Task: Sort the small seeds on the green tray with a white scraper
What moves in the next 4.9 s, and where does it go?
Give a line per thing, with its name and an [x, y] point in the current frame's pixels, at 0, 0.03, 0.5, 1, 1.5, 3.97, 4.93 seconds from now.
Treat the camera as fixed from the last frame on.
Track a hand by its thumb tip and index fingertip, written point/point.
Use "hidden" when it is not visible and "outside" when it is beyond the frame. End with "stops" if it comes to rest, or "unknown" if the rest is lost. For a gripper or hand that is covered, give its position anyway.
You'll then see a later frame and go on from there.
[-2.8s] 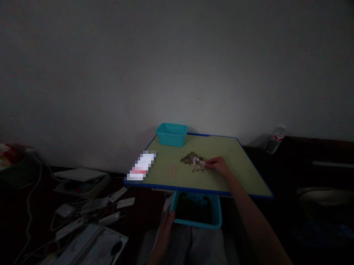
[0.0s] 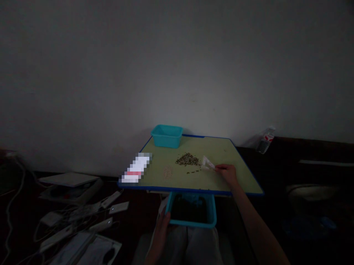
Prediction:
white scraper: [208, 163] [208, 163] [208, 165] [208, 166] [207, 165] [204, 183] [202, 181]
right hand: [216, 169]/[215, 168] [216, 169]/[214, 168] [216, 169]/[215, 168] [217, 170]/[215, 169] [215, 170]/[213, 169] [215, 190]/[211, 189] [211, 188]/[209, 186]

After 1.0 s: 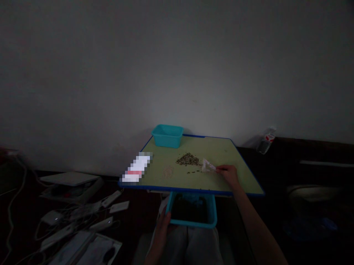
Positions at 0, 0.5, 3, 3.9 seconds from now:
white scraper: [209, 166] [207, 165] [205, 183] [202, 181]
right hand: [218, 170]/[216, 169] [215, 170]/[214, 169] [215, 191]/[212, 189] [212, 188]/[209, 186]

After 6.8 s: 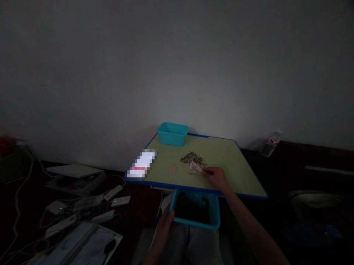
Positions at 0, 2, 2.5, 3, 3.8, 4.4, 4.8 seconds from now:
white scraper: [196, 169] [214, 163] [216, 164] [215, 164] [212, 164] [208, 163] [206, 162]
right hand: [204, 173]/[201, 171] [221, 170]/[219, 167] [224, 171]/[222, 169] [223, 170]/[220, 168] [220, 170]/[218, 168] [218, 169]/[215, 167] [215, 168]/[212, 166]

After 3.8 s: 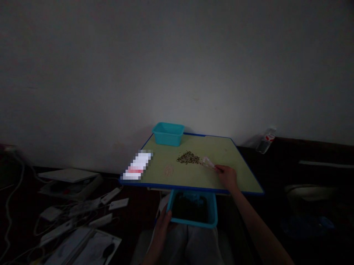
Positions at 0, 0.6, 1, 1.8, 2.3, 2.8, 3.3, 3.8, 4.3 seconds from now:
white scraper: [209, 163] [205, 162] [203, 161] [201, 161] [201, 161] [199, 161] [196, 161] [194, 161] [200, 162]
right hand: [217, 168]/[215, 166] [214, 168]/[212, 165] [211, 166]/[209, 165] [209, 166]/[207, 164] [210, 167]/[207, 165] [207, 167]/[204, 164] [204, 166]/[202, 163] [203, 167]/[200, 164] [209, 168]/[206, 166]

